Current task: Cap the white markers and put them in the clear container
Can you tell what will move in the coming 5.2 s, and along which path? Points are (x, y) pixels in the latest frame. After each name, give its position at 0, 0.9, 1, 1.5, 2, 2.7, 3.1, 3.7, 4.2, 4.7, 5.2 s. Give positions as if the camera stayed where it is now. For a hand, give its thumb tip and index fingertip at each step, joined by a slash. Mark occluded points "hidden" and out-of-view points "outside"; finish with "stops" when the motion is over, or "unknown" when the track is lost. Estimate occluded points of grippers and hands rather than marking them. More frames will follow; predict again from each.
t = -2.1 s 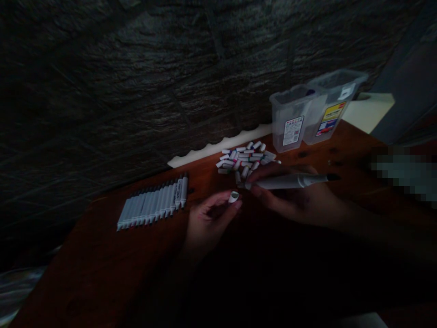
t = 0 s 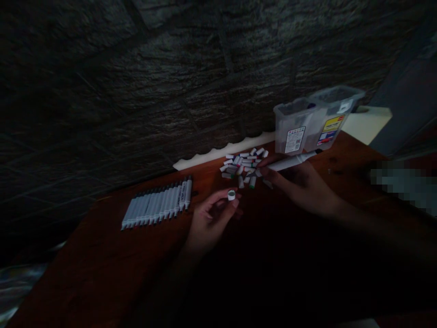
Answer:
white dual-tip marker: (290, 162) (280, 195) (277, 196) (301, 156) (295, 159) (258, 188) (274, 190) (282, 168) (286, 161) (298, 154) (296, 155)
white marker cap with green end: (231, 195) (236, 200) (236, 200) (237, 199) (235, 198) (217, 189) (218, 194) (231, 202) (224, 195) (231, 180) (226, 178)
left hand: (239, 203)/(237, 192) (243, 208)/(238, 199) (244, 208)/(239, 199) (242, 207)/(239, 200) (242, 206)/(236, 199) (227, 195)/(223, 187) (230, 198)/(221, 191) (242, 207)/(238, 197) (231, 198)/(230, 189) (237, 195)/(240, 181) (239, 189)/(239, 182)
right hand: (264, 172)/(260, 169) (258, 205)/(246, 193) (257, 207)/(244, 195) (276, 163)/(268, 158) (270, 169)/(266, 170) (257, 199)/(248, 198) (261, 184)/(258, 173) (267, 170)/(268, 170) (266, 163)/(269, 166) (269, 157)/(271, 163) (268, 160)/(267, 164)

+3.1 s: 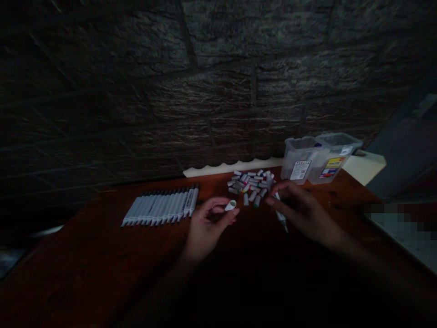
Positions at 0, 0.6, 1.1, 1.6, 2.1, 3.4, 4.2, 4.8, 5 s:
white dual-tip marker: (281, 211) (291, 193) (294, 187) (305, 183) (303, 183) (299, 184) (294, 194) (287, 202) (287, 202)
white marker cap with green end: (231, 206) (241, 216) (232, 208) (240, 195) (234, 192) stops
white marker cap with dark end: (246, 199) (246, 199) (246, 199) (246, 199) (244, 199) (239, 213) (247, 209) (251, 209) (251, 209)
left hand: (238, 212)/(231, 204) (248, 223)/(245, 213) (237, 212)/(237, 204) (242, 211)/(246, 198) (244, 205)/(245, 199) (241, 216)/(243, 203) (256, 217)/(254, 209) stops
right hand: (270, 204)/(268, 194) (277, 193)/(277, 193) (277, 186)/(278, 190) (280, 181)/(279, 187) (278, 184)/(276, 187) (276, 183)/(278, 191) (271, 198)/(269, 195) (268, 211)/(261, 204) (268, 211)/(261, 204)

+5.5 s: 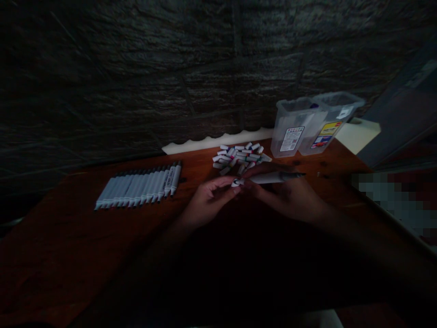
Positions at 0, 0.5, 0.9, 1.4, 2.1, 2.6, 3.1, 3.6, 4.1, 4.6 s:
white dual-tip marker: (270, 178) (276, 170) (289, 159) (289, 173) (271, 184) (292, 157) (292, 157) (284, 159) (278, 165) (270, 180)
left hand: (240, 191)/(244, 183) (239, 191)/(246, 186) (239, 192)/(246, 185) (240, 192)/(246, 186) (239, 192)/(244, 185) (242, 193)/(247, 187) (242, 193)/(243, 185) (237, 187)/(239, 180) (239, 191)/(235, 183) (239, 192)/(241, 184)
right hand: (250, 189)/(240, 181) (259, 174)/(250, 168) (265, 163)/(260, 156) (258, 182)/(251, 175) (251, 194)/(240, 187) (269, 162)/(264, 158) (265, 164)/(263, 155) (263, 164)/(257, 157) (259, 174)/(254, 171) (251, 192)/(242, 185)

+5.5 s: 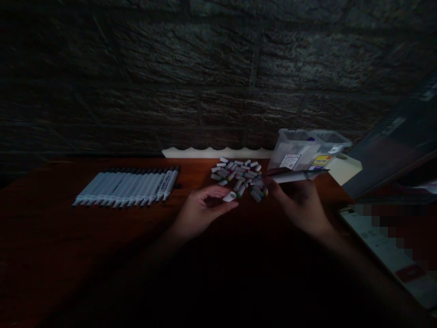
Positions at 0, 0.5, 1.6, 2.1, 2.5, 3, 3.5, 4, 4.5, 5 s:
white dual-tip marker: (292, 177) (269, 194) (272, 168) (281, 189) (271, 200) (292, 193) (272, 206) (280, 206) (307, 163) (311, 176)
right hand: (266, 185)/(263, 183) (251, 202)/(246, 197) (267, 180)/(269, 157) (257, 194)/(251, 187) (249, 206)/(241, 197) (263, 194)/(258, 186) (258, 199)/(250, 191) (253, 206)/(247, 197) (290, 164)/(278, 165) (310, 177)/(291, 168)

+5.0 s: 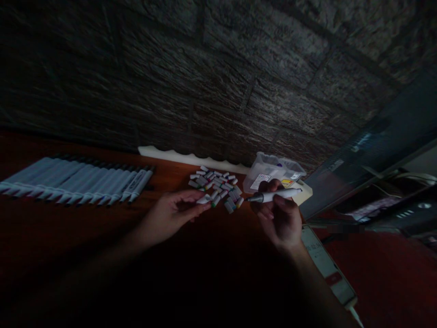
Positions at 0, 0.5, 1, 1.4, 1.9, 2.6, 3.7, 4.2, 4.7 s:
white dual-tip marker: (276, 195) (269, 200) (249, 217) (244, 215) (246, 212) (247, 216) (247, 224) (247, 236) (243, 240)
right hand: (275, 195)/(263, 186) (264, 199)/(257, 205) (232, 224)/(243, 234) (224, 232)/(239, 235) (229, 220)/(236, 227) (231, 224)/(243, 231) (249, 221)/(228, 198) (251, 238)/(226, 218) (246, 251)/(226, 227)

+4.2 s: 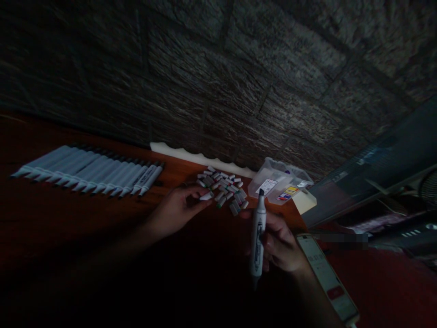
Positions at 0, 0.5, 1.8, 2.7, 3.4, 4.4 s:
white dual-tip marker: (258, 239) (254, 242) (252, 244) (253, 245) (253, 246) (255, 242)
right hand: (262, 241)/(237, 219) (258, 253)/(236, 227) (256, 254)/(239, 229) (257, 257)/(240, 236) (259, 262)/(240, 237) (253, 268)/(244, 232)

